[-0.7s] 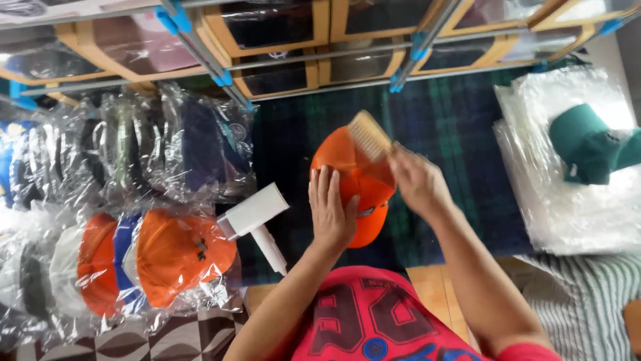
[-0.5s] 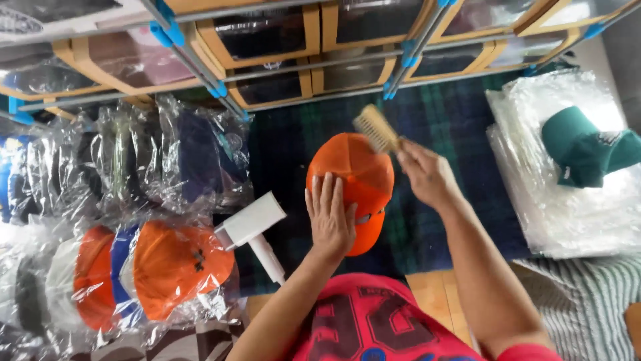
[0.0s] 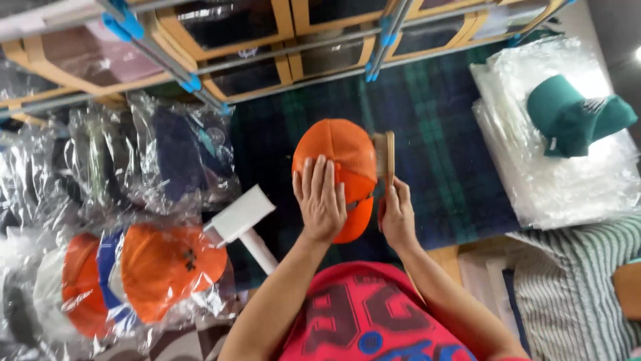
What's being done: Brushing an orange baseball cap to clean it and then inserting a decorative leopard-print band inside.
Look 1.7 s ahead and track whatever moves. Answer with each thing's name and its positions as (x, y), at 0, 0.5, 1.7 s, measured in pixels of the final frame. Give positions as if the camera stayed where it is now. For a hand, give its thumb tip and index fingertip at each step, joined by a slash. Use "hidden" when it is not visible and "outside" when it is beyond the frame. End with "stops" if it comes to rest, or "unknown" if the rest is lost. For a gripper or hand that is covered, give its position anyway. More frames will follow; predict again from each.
left hand: (342, 184)/(331, 161) (341, 182)/(331, 159) (314, 178)/(292, 163)
right hand: (390, 186)/(386, 179) (403, 186)/(403, 181) (375, 153)/(375, 137)

